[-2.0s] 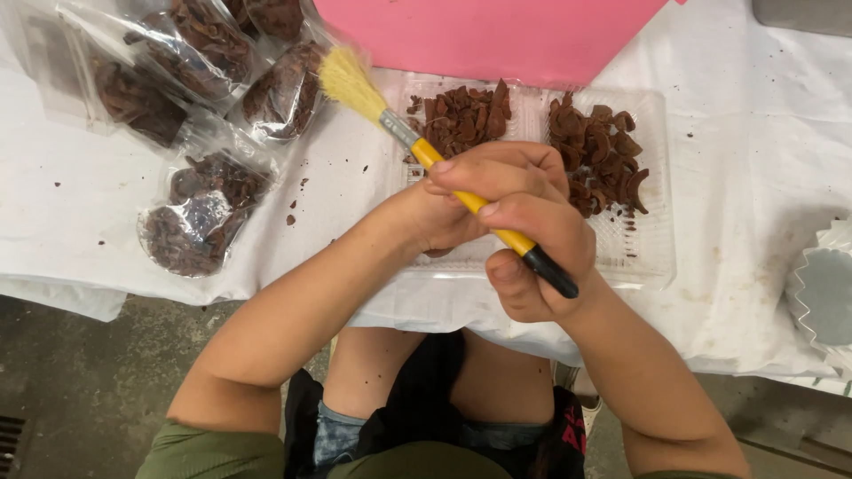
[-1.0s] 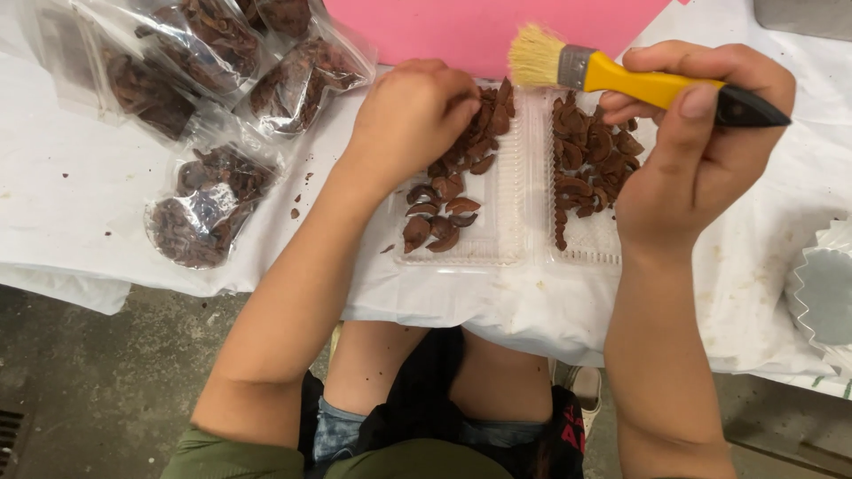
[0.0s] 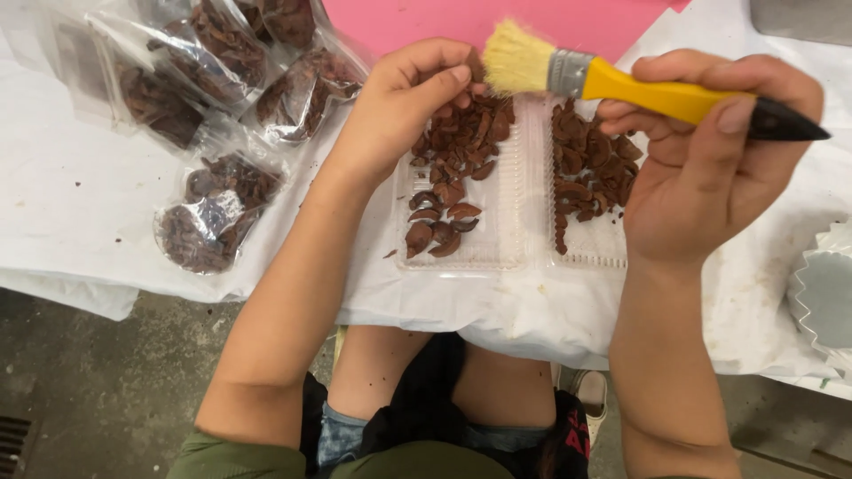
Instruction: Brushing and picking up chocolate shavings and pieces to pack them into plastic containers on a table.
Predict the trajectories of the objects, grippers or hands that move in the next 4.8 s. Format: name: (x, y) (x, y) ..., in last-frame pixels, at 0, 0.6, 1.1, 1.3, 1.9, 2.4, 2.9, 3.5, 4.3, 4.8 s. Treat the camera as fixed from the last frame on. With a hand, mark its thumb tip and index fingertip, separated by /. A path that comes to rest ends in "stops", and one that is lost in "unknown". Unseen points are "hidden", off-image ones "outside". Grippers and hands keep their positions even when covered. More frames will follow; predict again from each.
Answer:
yellow brush with black handle tip: (636, 90) (622, 100) (576, 114) (602, 116) (650, 88) (642, 99) (609, 111) (629, 91) (629, 91) (634, 102)
pointed brown chocolate piece: (475, 64) (467, 52) (460, 42) (457, 38) hidden hidden hidden hidden hidden hidden
curved brown chocolate shaving: hidden hidden hidden hidden hidden hidden (462, 100) (461, 78) (463, 85) (454, 76)
left hand: (465, 74)/(481, 65) (470, 74)/(483, 44) (457, 56)/(464, 34) (450, 45)/(454, 25) (467, 187)/(480, 177) (507, 154)/(495, 111) (481, 123)/(486, 74) (483, 100)/(481, 51) (475, 97)/(487, 55) (466, 87)/(477, 53)
right hand: (740, 104)/(722, 82) (707, 119)/(694, 94) (645, 142)/(631, 113) (672, 141)/(660, 110) (721, 92)/(714, 78) (699, 99)/(693, 82) (680, 122)/(664, 104) (693, 97)/(684, 76) (710, 103)/(701, 82) (732, 106)/(714, 88)

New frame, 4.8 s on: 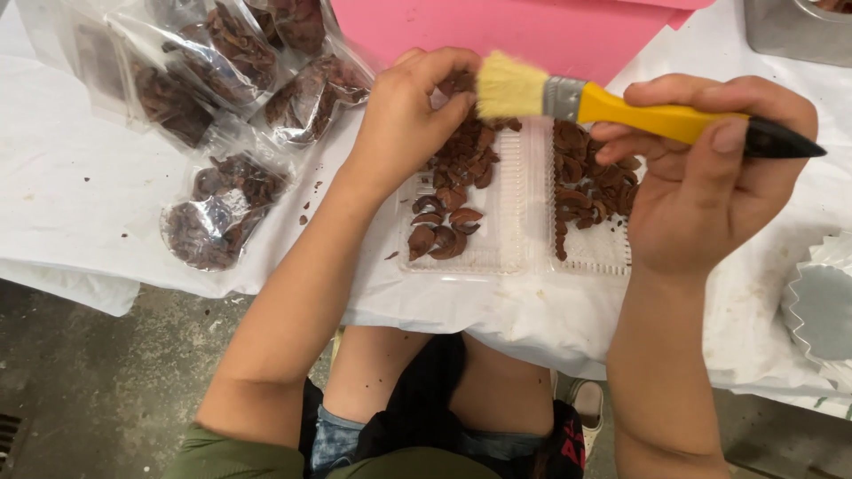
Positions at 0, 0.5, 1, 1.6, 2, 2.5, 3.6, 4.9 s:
yellow brush with black handle tip: (631, 114) (633, 105) (616, 111) (616, 112) (633, 107) (592, 124) (626, 109) (623, 105)
curved brown chocolate shaving: (458, 85) (458, 205) hidden hidden hidden hidden hidden hidden
small brown chocolate piece: hidden hidden hidden (448, 89) (461, 76) (451, 94) hidden hidden
left hand: (469, 96)/(481, 64) (466, 202)/(485, 179) (472, 178)/(477, 156) (472, 105)/(482, 78) (461, 93)/(471, 60) (466, 113)/(482, 73) (494, 161)/(481, 101) (468, 110)/(478, 104)
right hand: (724, 121)/(707, 103) (685, 99)/(673, 87) (656, 102)/(652, 92) (687, 125)/(679, 101) (711, 134)/(696, 107) (663, 129)/(642, 108) (679, 115)/(675, 98) (672, 103)/(665, 90)

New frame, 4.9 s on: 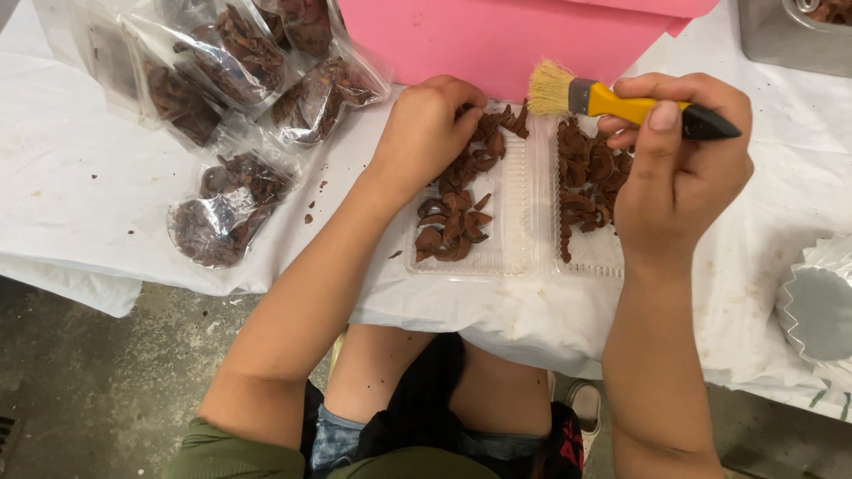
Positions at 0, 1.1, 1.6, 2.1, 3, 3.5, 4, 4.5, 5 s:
yellow brush with black handle tip: (626, 108) (614, 111) (591, 127) (543, 132) (549, 146) (606, 119) (613, 117) (604, 119) (581, 128)
brown chocolate shaving: hidden (484, 101) (470, 84) (469, 77) (465, 63) hidden hidden hidden hidden
left hand: (472, 113)/(481, 107) (484, 107)/(492, 91) (465, 76)/(474, 62) (458, 73)/(469, 58) (461, 67)/(472, 46) (491, 209)/(517, 198) (443, 152)/(457, 147) (484, 115)/(490, 101) (476, 96)/(484, 81)
right hand: (673, 105)/(665, 93) (666, 107)/(658, 96) (644, 142)/(630, 117) (581, 155)/(569, 131) (578, 150)/(561, 136) (652, 121)/(638, 99) (652, 120)/(643, 104) (656, 129)/(643, 108) (626, 153)/(610, 130)

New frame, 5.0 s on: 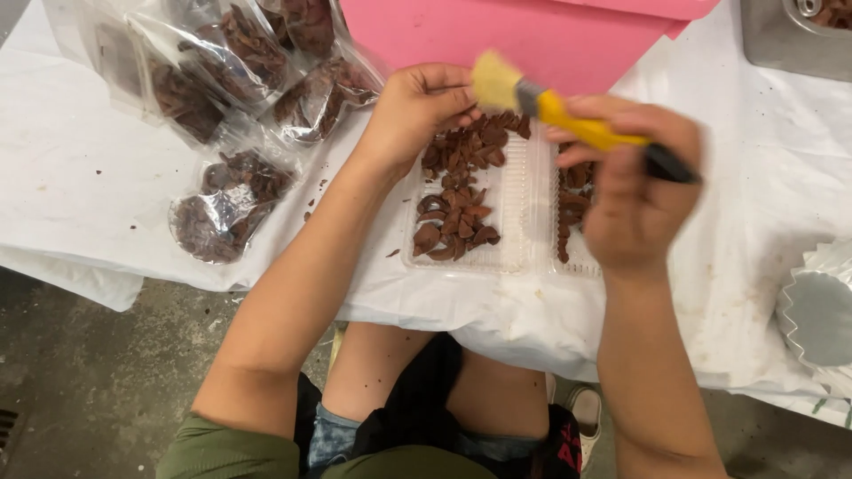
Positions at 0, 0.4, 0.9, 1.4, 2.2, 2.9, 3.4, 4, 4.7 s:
yellow brush with black handle tip: (575, 122) (562, 132) (603, 119) (607, 124) (561, 141) (537, 137) (546, 146) (579, 124) (607, 116)
small brown chocolate shaving: hidden hidden hidden hidden (475, 89) (471, 76) (468, 66) (475, 73) hidden
left hand: (474, 92)/(483, 77) (469, 86)/(476, 71) (488, 193)/(511, 184) (431, 160)/(455, 143) (471, 94)/(469, 82) (466, 84)/(465, 75) (463, 74)/(464, 66) (473, 85)/(475, 73) (491, 138)/(495, 132)
right hand: (620, 147)/(605, 124) (590, 158)/(570, 133) (651, 126)/(644, 108) (652, 126)/(646, 109) (593, 133)/(574, 124) (574, 150)/(558, 129) (595, 157)/(578, 133) (623, 150)/(607, 122) (657, 128)/(647, 110)

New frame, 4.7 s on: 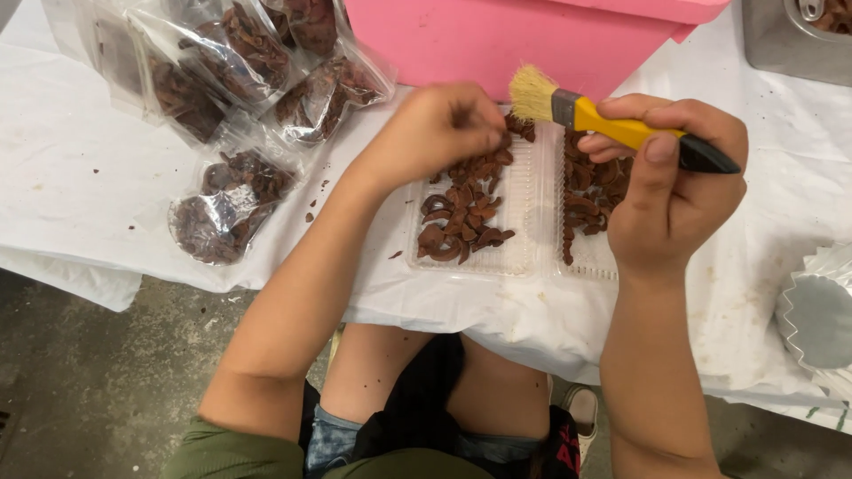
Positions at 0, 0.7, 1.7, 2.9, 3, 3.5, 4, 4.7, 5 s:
yellow brush with black handle tip: (615, 125) (603, 132) (580, 147) (591, 143) (620, 130) (634, 134) (613, 139) (577, 144) (592, 138)
rounded brown chocolate piece: hidden hidden (491, 97) (490, 93) (492, 96) (489, 75) (491, 98) (482, 98) (494, 143)
left hand: (496, 143)/(500, 138) (480, 164)/(464, 127) (481, 118)/(485, 115) (489, 112)/(479, 123) (491, 112)/(489, 118) (479, 94)/(499, 94) (498, 120)/(511, 119) (492, 117)/(503, 106) (489, 111)/(503, 92)
right hand: (666, 137)/(655, 120) (648, 131)/(634, 118) (631, 139)/(604, 129) (640, 149)/(618, 132) (677, 146)/(662, 126) (720, 146)/(696, 130) (674, 149)/(658, 133) (633, 144)/(592, 135) (651, 152)/(616, 133)

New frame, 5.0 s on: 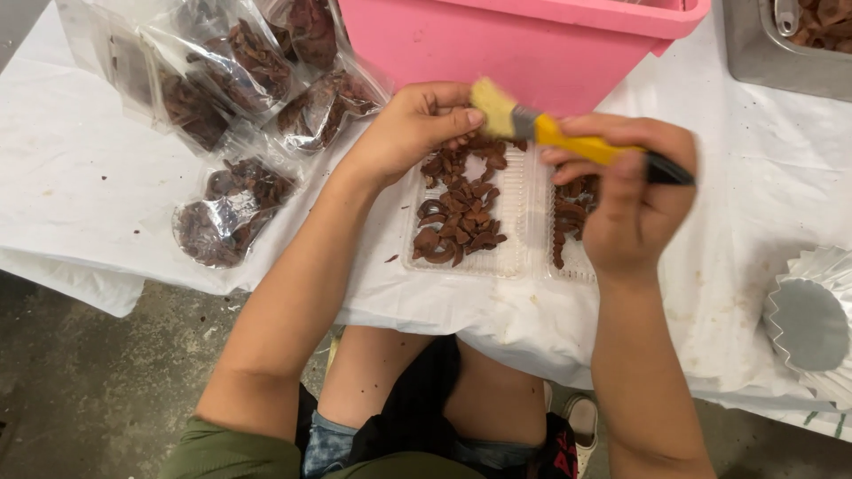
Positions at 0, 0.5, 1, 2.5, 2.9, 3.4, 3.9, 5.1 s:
yellow brush with black handle tip: (575, 141) (596, 138) (605, 137) (638, 142) (611, 136) (560, 151) (563, 161) (591, 137)
rounded brown chocolate piece: (487, 148) (506, 219) hidden hidden hidden hidden hidden hidden
left hand: (481, 118)/(495, 100) (509, 240)/(524, 206) (435, 170)/(456, 165) (463, 144)/(485, 130) (493, 130)/(506, 116) (487, 124)/(504, 110) (483, 117)/(501, 103) (482, 113)/(496, 91)
right hand: (629, 153)/(599, 136) (652, 133)/(641, 123) (666, 128)/(658, 122) (688, 100)/(677, 112) (677, 138)/(658, 126) (616, 139)/(590, 134) (608, 139)/(579, 137) (649, 152)/(637, 134)

